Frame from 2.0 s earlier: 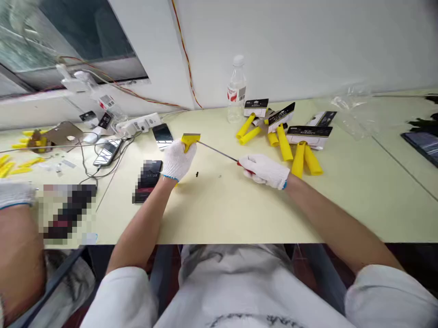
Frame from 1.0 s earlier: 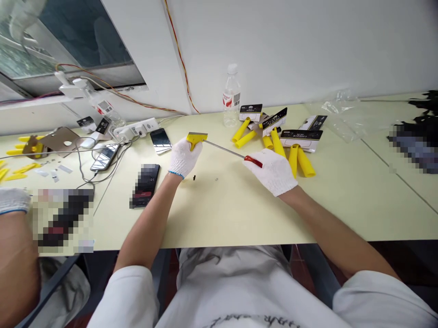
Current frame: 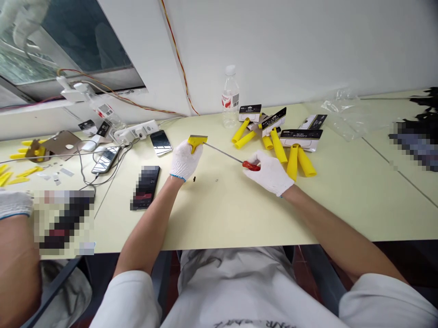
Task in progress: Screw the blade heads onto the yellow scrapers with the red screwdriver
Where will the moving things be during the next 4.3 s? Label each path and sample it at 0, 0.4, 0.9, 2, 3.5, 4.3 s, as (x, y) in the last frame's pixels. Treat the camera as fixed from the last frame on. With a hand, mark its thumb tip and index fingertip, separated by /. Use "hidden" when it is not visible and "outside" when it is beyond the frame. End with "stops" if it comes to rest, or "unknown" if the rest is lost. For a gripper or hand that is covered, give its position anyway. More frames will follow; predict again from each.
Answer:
left hand: (198, 146)/(193, 154) (198, 146)/(192, 154) (197, 146)/(191, 154) (200, 145)/(193, 153) (201, 143)/(198, 148) (203, 145)/(197, 143)
right hand: (243, 171)/(248, 167) (245, 163)/(245, 164) (244, 164)/(244, 166) (244, 163)/(245, 163) (245, 168)/(247, 168) (241, 165)/(250, 178)

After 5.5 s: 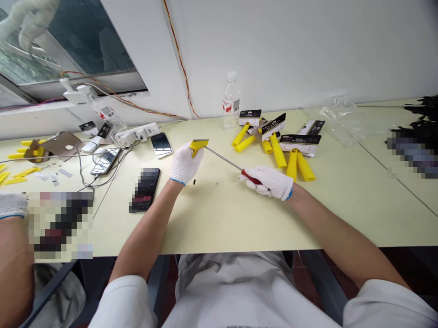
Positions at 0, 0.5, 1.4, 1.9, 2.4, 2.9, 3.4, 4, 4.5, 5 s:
yellow scraper with metal blade: (196, 147) (197, 146) (204, 149) (213, 149) (219, 153) (222, 156) (220, 152) (210, 149) (213, 150) (211, 148)
red-handled screwdriver: (237, 168) (237, 168) (246, 161) stops
left hand: (199, 149)/(196, 155) (198, 149)/(197, 153) (207, 151)/(203, 145) (208, 153)/(210, 141) unknown
right hand: (238, 169)/(240, 180) (239, 168)/(240, 180) (226, 179)/(226, 175) (222, 176)/(221, 178) (217, 163)/(221, 168) (222, 167)/(230, 173) (223, 160)/(226, 167) (224, 181)/(223, 182) (227, 175)/(228, 180) (226, 174)/(227, 177)

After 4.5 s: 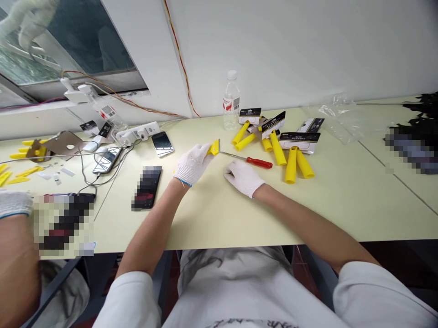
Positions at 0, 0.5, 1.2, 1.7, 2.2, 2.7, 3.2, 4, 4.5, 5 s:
yellow scraper with metal blade: (214, 149) (211, 146) (223, 158) (224, 159) (224, 160) (225, 160) (217, 153) (196, 144) stops
red-handled screwdriver: (246, 159) (246, 159) (246, 159) (246, 159) (246, 159) (246, 159) (244, 158) (232, 160) stops
left hand: (209, 155)/(209, 151) (209, 153)/(207, 146) (227, 165)/(223, 163) (226, 166)/(222, 165) (225, 165)/(225, 159) (228, 166)/(226, 163) (217, 158)/(214, 158) (197, 147)/(194, 149) stops
right hand: (227, 173)/(228, 178) (227, 172)/(227, 175) (231, 159)/(231, 162) (229, 159)/(230, 164) (230, 159)/(232, 163) (224, 158)/(237, 158) (245, 161)/(255, 158) (234, 164)/(242, 172) unknown

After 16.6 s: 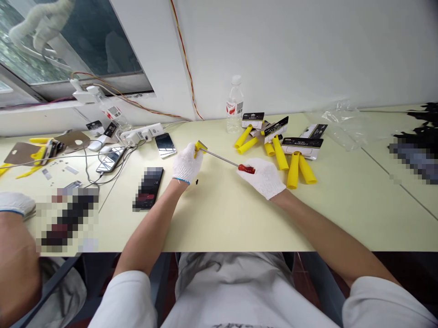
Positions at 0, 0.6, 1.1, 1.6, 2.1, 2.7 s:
right hand: (238, 168)/(244, 173) (235, 167)/(248, 183) (240, 165)/(245, 171) (237, 167)/(247, 178) (236, 169)/(248, 182) (240, 166)/(246, 177)

